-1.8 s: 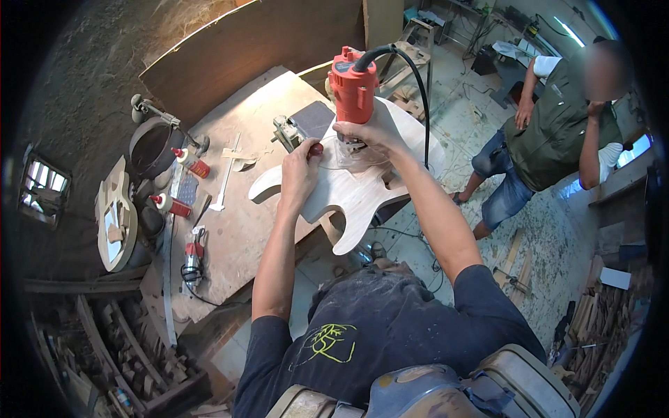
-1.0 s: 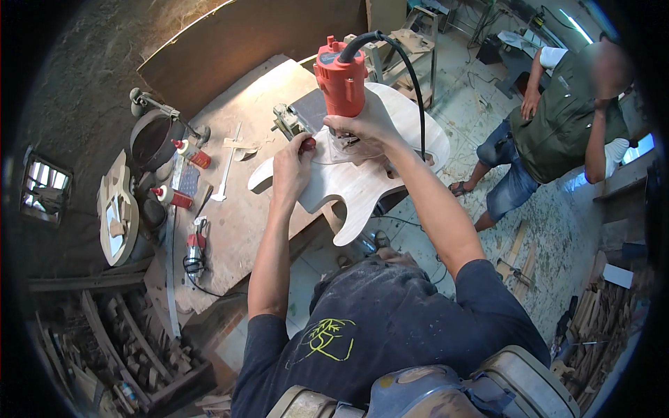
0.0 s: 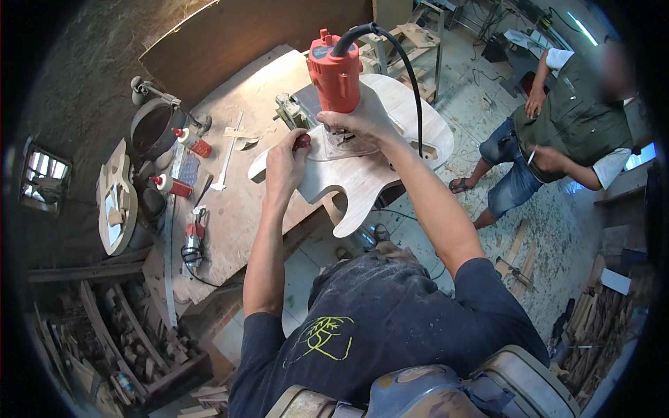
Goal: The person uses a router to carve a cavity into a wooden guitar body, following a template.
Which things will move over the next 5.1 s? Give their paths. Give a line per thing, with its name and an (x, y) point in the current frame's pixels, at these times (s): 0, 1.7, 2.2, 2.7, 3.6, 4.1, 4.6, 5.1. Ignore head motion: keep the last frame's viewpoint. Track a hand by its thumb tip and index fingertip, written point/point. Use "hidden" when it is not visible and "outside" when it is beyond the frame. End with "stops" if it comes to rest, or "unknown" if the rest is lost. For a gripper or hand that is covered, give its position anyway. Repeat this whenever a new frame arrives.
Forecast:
orange trim router with clear base: (338, 88) (344, 95) (349, 97) (352, 99) (360, 105) (364, 107) (369, 109) (369, 108)
left hand: (305, 147)/(303, 132) (309, 154)/(306, 139) (311, 157)/(310, 141) (313, 158)/(312, 144) (319, 164)/(317, 150) stops
right hand: (320, 118)/(327, 91) (324, 124)/(331, 103) (330, 128)/(337, 111) (333, 129)/(339, 112) (339, 136)/(346, 114) (343, 138)/(349, 117) stops

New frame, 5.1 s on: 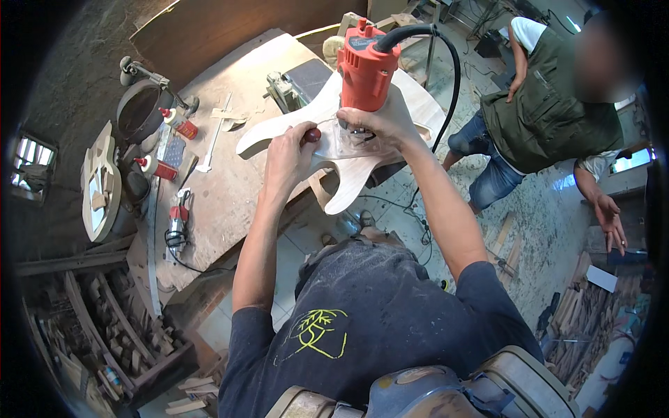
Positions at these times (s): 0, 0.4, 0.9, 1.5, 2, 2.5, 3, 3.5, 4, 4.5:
orange trim router with clear base: (365, 86) (368, 84) (420, 32) (438, 36) (436, 39) (393, 75) (397, 75) (396, 66) (391, 56) (388, 50)
pale double-cutaway wooden guitar body: (353, 134) (353, 134) (353, 129) (363, 127) (362, 123) (361, 133) stops
left hand: (313, 143)/(313, 128) (315, 140)/(316, 126) (281, 109)/(273, 95) (291, 150)/(270, 142) (328, 184)/(302, 179) (345, 136)/(332, 110) (346, 128)/(337, 112) (346, 121)/(334, 103) (345, 111)/(331, 94) (344, 104)/(331, 88)
right hand: (341, 114)/(347, 89) (344, 112)/(349, 91) (392, 40)/(390, 28) (411, 45)/(415, 36) (407, 54)/(413, 47) (367, 95)/(378, 73) (370, 93)/(382, 74) (371, 85)/(382, 71) (369, 75)/(378, 63) (367, 67)/(375, 57)

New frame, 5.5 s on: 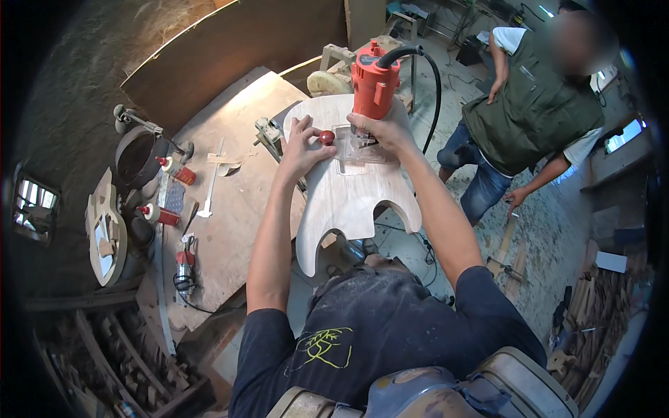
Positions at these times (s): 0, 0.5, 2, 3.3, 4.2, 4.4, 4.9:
orange trim router with clear base: (373, 94) (379, 105) (377, 90) (373, 92) (373, 78) stops
left hand: (336, 152)/(325, 138) (336, 165)/(327, 148) (334, 145)/(324, 134) (330, 148)/(322, 137) (333, 133)/(323, 123) stops
right hand: (351, 117)/(360, 96) (354, 130)/(362, 113) (355, 113)/(361, 98) (352, 118)/(359, 105) (354, 99)/(360, 88) stops

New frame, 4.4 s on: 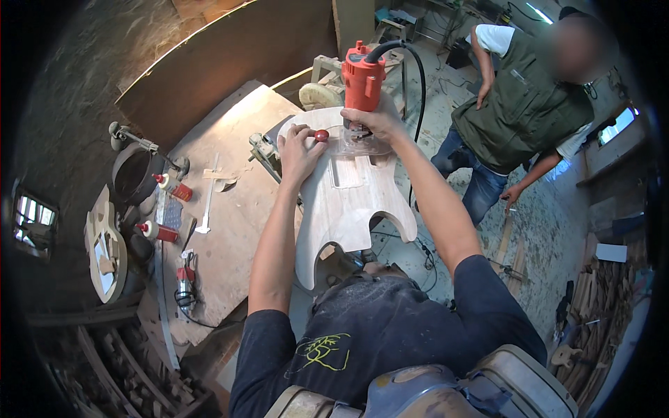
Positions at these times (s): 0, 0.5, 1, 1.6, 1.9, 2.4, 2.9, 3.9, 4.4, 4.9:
orange trim router with clear base: (362, 89) (361, 88) (356, 89) (347, 88) (343, 89) (338, 89) (331, 89) (320, 93) stops
left hand: (326, 145)/(316, 136) (325, 143)/(315, 135) (321, 143)/(312, 135) (313, 144)/(307, 135) (309, 143)/(304, 136) (306, 143)/(299, 136) (303, 143)/(296, 134) (297, 145)/(295, 134) stops
right hand: (344, 112)/(351, 100) (343, 110)/(350, 98) (338, 111)/(346, 100) (329, 112)/(338, 97) (325, 113)/(334, 98) (320, 113)/(329, 100) (313, 114)/(321, 101) (306, 117)/(310, 97) stops

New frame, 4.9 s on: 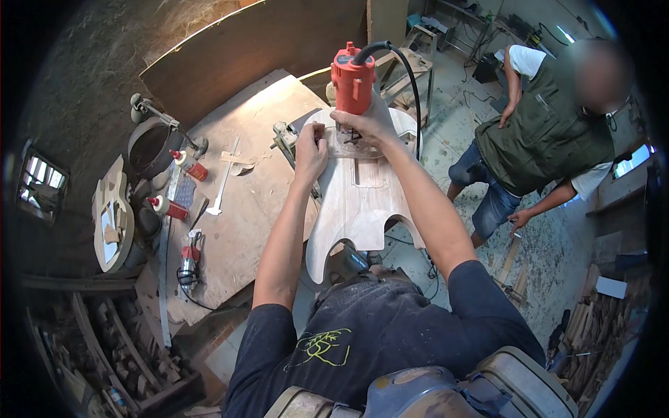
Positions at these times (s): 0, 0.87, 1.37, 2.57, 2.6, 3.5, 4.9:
orange trim router with clear base: (353, 91) (356, 97) (357, 100) (360, 112) (360, 113) (362, 122) (364, 132)
left hand: (319, 139)/(320, 126) (321, 146)/(322, 133) (321, 149)/(322, 137) (323, 159)/(324, 149) (322, 160)/(324, 149) (325, 173)/(318, 172) (324, 182)/(319, 186)
right hand: (334, 115)/(341, 92) (335, 122)/(340, 95) (336, 127)/(343, 101) (335, 139)/(348, 119) (335, 140)/(348, 120) (338, 152)/(348, 125) (339, 162)/(348, 127)

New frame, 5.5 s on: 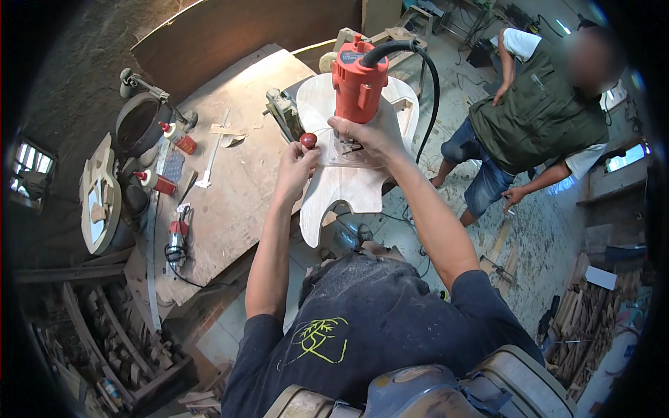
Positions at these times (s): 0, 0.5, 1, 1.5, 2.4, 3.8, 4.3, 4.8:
orange trim router with clear base: (358, 96) (358, 95) (361, 95) (366, 96) (377, 98) (395, 100) (400, 99) (402, 98)
left hand: (316, 148)/(311, 151) (317, 148)/(311, 151) (320, 149)/(314, 152) (323, 149)/(317, 149) (334, 148)/(316, 155) (350, 150)/(331, 130) (354, 150)/(336, 129) (357, 149)/(338, 129)
right hand: (332, 122)/(344, 93) (332, 121)/(344, 92) (336, 123)/(347, 92) (342, 123)/(350, 91) (352, 123)/(363, 94) (368, 122)/(380, 97) (373, 121)/(385, 99) (377, 118)/(387, 99)

